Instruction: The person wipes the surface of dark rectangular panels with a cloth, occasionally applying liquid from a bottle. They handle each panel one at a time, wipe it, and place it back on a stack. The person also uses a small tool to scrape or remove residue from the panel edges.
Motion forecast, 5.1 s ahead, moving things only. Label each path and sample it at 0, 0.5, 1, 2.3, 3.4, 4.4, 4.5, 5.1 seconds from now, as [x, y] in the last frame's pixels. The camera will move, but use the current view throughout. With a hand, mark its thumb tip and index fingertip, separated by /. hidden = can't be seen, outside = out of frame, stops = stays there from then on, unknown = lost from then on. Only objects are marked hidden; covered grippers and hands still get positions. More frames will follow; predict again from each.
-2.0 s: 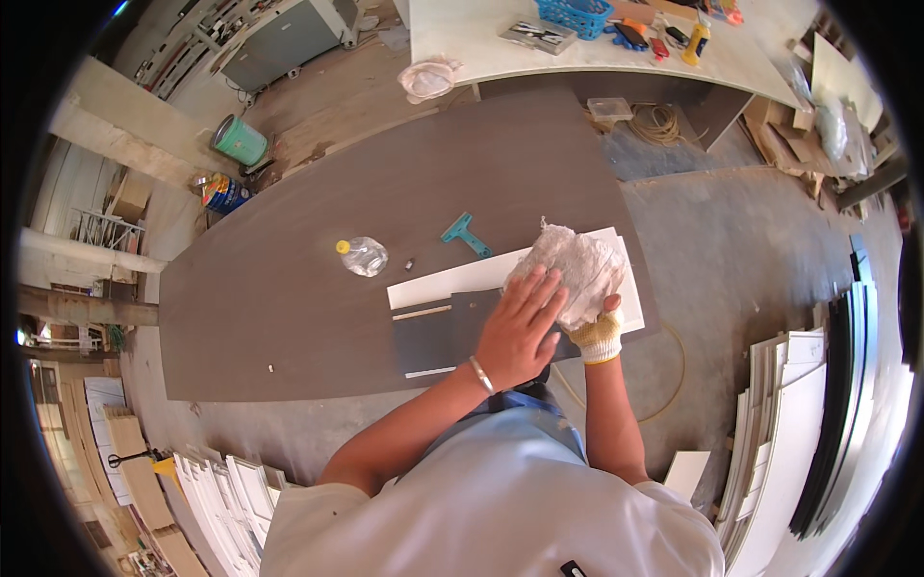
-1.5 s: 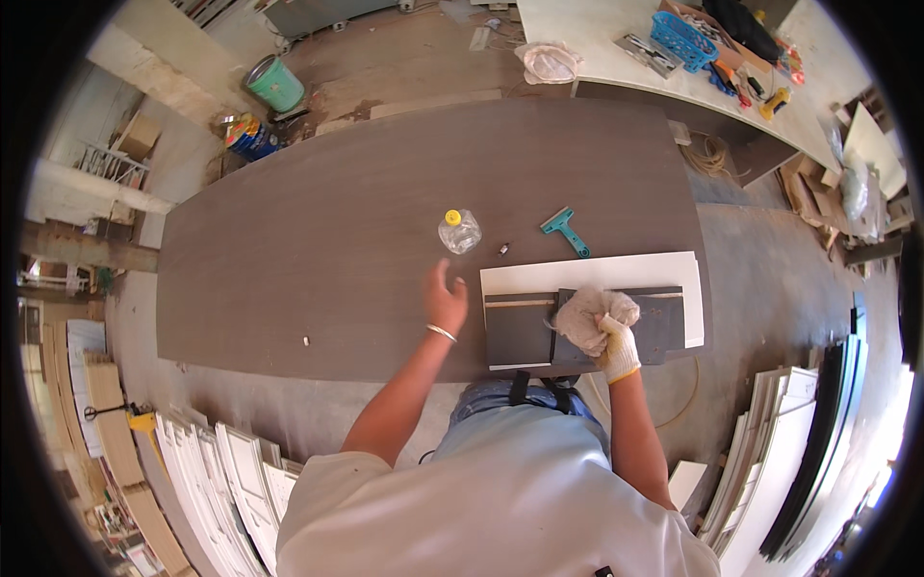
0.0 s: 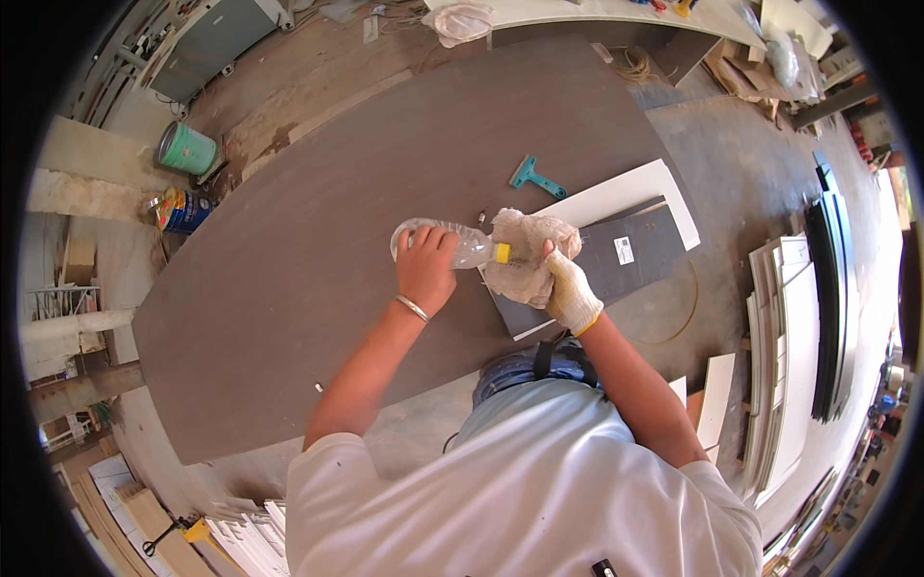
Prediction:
beige wiping cloth: [528, 254] [580, 316] [593, 304] [654, 273] [652, 254] [684, 187] [658, 210] [575, 238]
clear bottle with yellow cap: [448, 244] [424, 269] stops
left hand: [446, 262]/[453, 241] [423, 280]/[402, 270] [590, 232]/[591, 215] [588, 233]/[583, 220] [588, 232]/[582, 230] [608, 244]/[602, 219] [631, 281]/[622, 253] [627, 291]/[621, 266]
right hand: [548, 241]/[526, 238] [602, 312]/[593, 311] [575, 325]/[586, 290] [643, 286]/[657, 267] [651, 269]/[654, 240] [680, 200]/[676, 187] [657, 222]/[650, 196] [594, 246]/[567, 234]

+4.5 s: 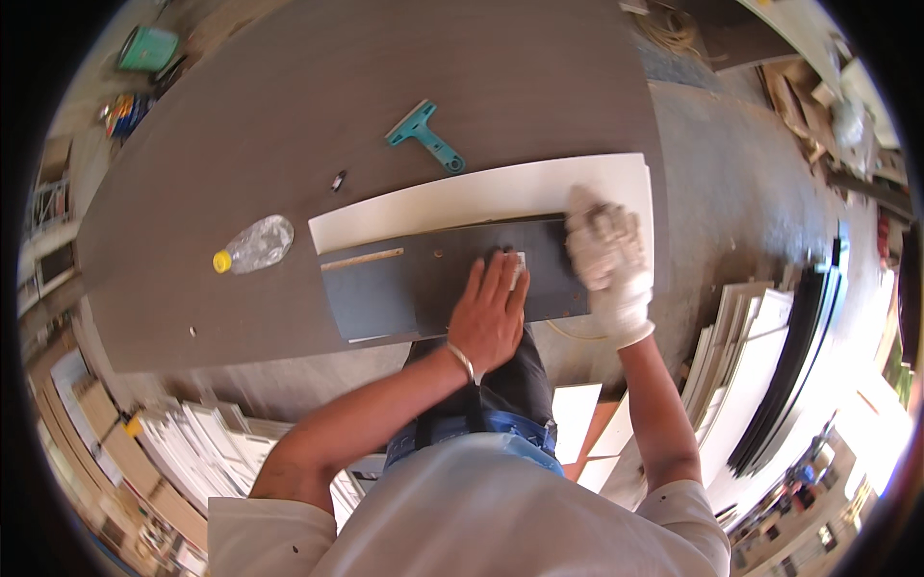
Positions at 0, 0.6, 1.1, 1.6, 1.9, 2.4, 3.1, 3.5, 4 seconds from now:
beige wiping cloth: [595, 235] [454, 237] [434, 235] [431, 264] [426, 260] [427, 258] [415, 239] [613, 225] [571, 308]
left hand: [520, 314]/[522, 271] [516, 319]/[519, 285] [524, 312]/[525, 277] [532, 305]/[536, 270] [534, 300]/[532, 273] [531, 313]/[531, 278] [508, 320]/[515, 286] [501, 317]/[513, 285] [464, 310]/[463, 271]
right hand: [586, 252]/[591, 210] [479, 254]/[441, 230] [447, 249]/[413, 237] [459, 284]/[428, 292] [447, 277]/[417, 284] [450, 264]/[413, 263] [438, 257]/[416, 237] [620, 250]/[610, 225] [570, 330]/[565, 292]

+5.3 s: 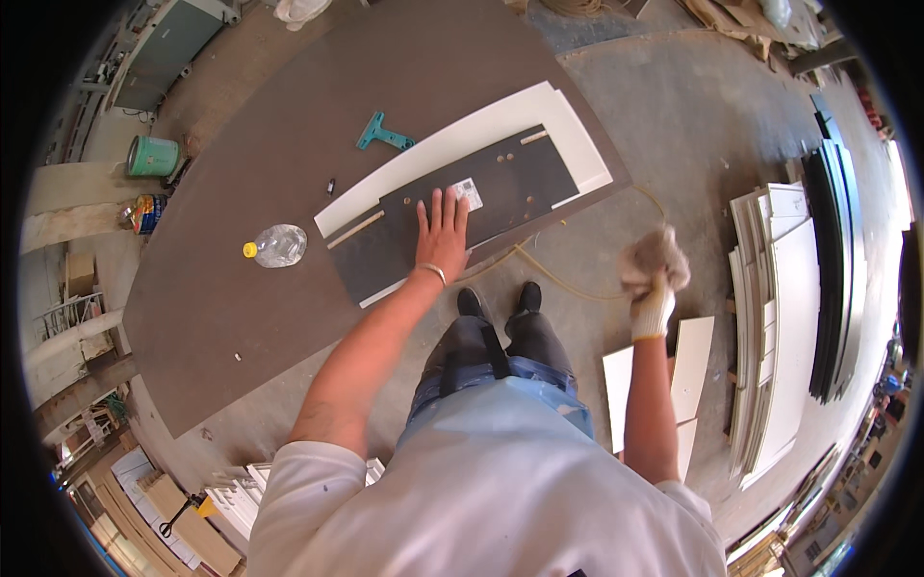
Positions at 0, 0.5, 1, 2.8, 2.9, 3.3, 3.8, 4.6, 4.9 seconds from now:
beige wiping cloth: [653, 260] [631, 292] [616, 262] [424, 222] [413, 197] [515, 161] [518, 244] [406, 243] [401, 243]
short dark panel with label: [465, 199] [477, 229] [467, 205] stops
left hand: [465, 242]/[462, 200] [466, 262]/[465, 240] [436, 175]/[434, 156] [489, 247]/[505, 223] [491, 246]/[506, 220] [495, 243]/[506, 213] [444, 201]/[427, 188] [436, 197]/[425, 187] [432, 195]/[424, 189]
right hand: [652, 269]/[651, 260] [639, 298]/[638, 287] [622, 274]/[621, 261] [444, 224]/[413, 230] [438, 220]/[408, 223] [515, 182]/[494, 169] [512, 273]/[498, 242] [410, 253]/[397, 230] [405, 253]/[396, 234]

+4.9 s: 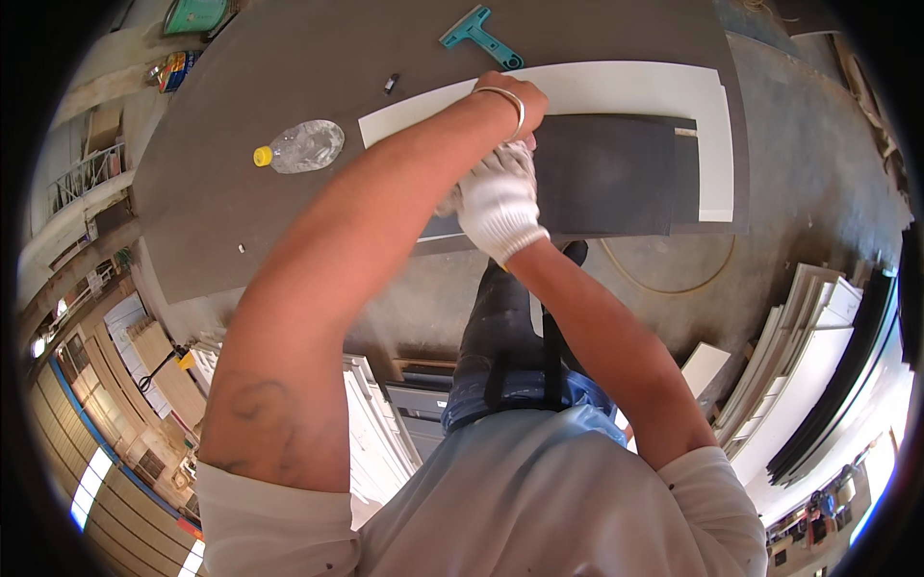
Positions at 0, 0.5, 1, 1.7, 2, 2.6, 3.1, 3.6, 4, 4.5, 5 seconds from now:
beige wiping cloth: [465, 188] [488, 216] [564, 230] [500, 226] [584, 243] [616, 235] [660, 152] [682, 284] [663, 194] [624, 171] [620, 173]
short dark panel with label: [570, 175] [571, 173] [566, 171] [573, 171] [579, 171] [556, 172] [557, 157] [583, 164] [578, 159] [563, 170] [555, 194]
left hand: [523, 138]/[515, 125] [523, 135]/[514, 118] [524, 135]/[516, 110] [521, 133]/[522, 103] [518, 137]/[513, 113] [501, 133]/[524, 106] [500, 130]/[524, 100] [546, 130]/[542, 104] [570, 123]/[547, 109] [566, 103]/[549, 102] [576, 113]/[568, 103]
right hand: [467, 203]/[462, 173] [471, 215]/[463, 181] [553, 268]/[541, 238] [519, 261]/[499, 236] [556, 264]/[552, 224] [586, 255]/[596, 218] [643, 180]/[660, 148] [660, 286]/[656, 277] [636, 214]/[646, 176] [583, 213]/[617, 175] [523, 253]/[524, 237]

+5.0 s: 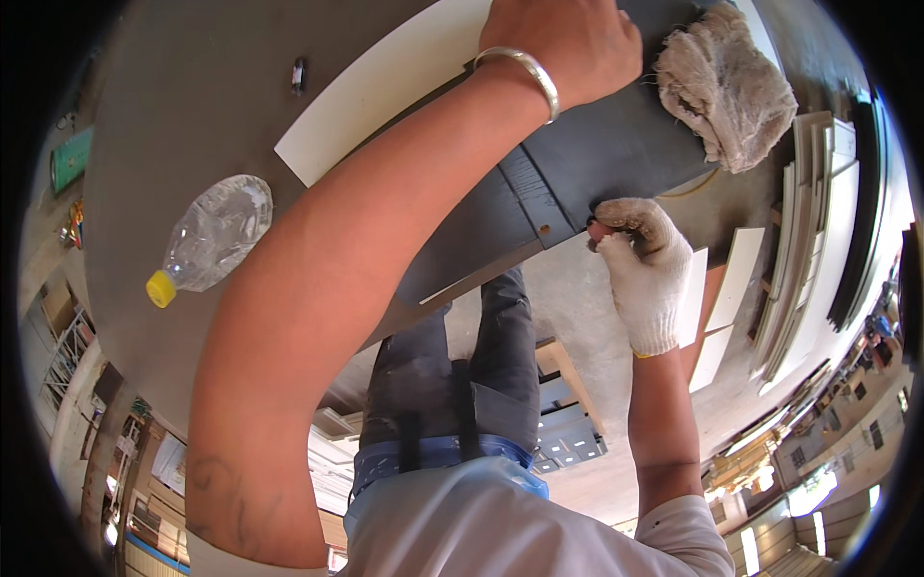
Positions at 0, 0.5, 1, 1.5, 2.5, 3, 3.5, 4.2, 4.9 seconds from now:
short dark panel with label: [621, 137] [640, 149] [649, 152] [644, 150] [656, 158] [657, 157] [652, 152] [648, 155] [657, 156]
left hand: [613, 12]/[585, 4] [633, 20]/[615, 20] [634, 20]/[612, 15] [633, 22]/[614, 17] [643, 21]/[640, 22] [649, 22]/[643, 22] [638, 29]/[630, 24] [636, 22]/[630, 22] [647, 18]/[636, 17]
right hand: [605, 235]/[599, 212] [619, 242]/[615, 218] [606, 240]/[608, 227] [628, 242]/[626, 220] [624, 235]/[621, 220] [616, 249]/[615, 229] [630, 227]/[628, 218] [620, 234]/[619, 223] [617, 235]/[625, 231]

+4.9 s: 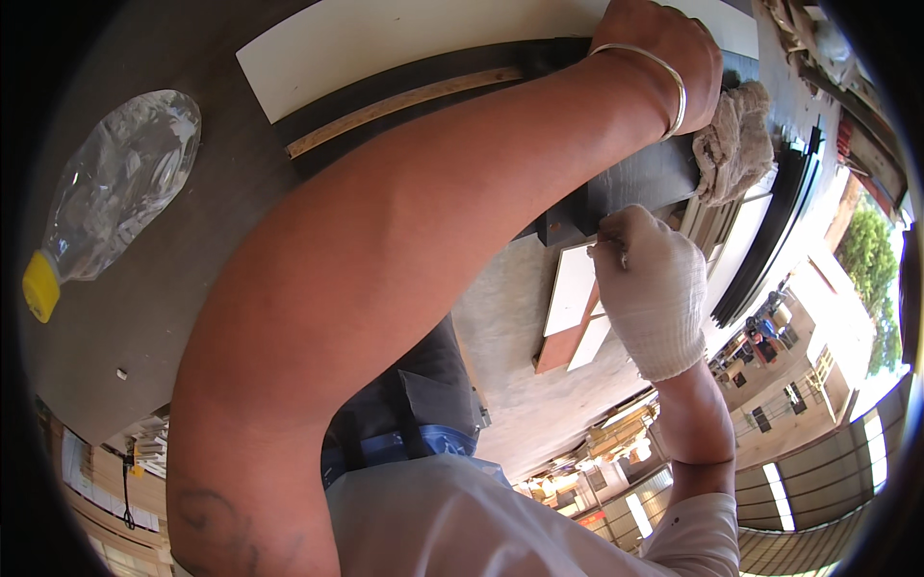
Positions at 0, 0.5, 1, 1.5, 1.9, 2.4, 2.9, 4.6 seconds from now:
short dark panel with label: [647, 173] [648, 172] [647, 173] [647, 173] [652, 178] [652, 173] [648, 171] [606, 151]
left hand: [694, 63]/[677, 53] [690, 63]/[676, 54] [690, 65]/[676, 55] [692, 65]/[678, 58] [692, 65]/[680, 60] [693, 65]/[680, 60] [697, 65]/[680, 52] [669, 38]/[631, 12]
right hand: [604, 239]/[612, 236] [619, 234]/[619, 229] [607, 235]/[609, 231] [611, 238]/[612, 228] [609, 236]/[614, 230] [616, 234]/[620, 214] [612, 229]/[613, 226] [573, 227]/[557, 241]

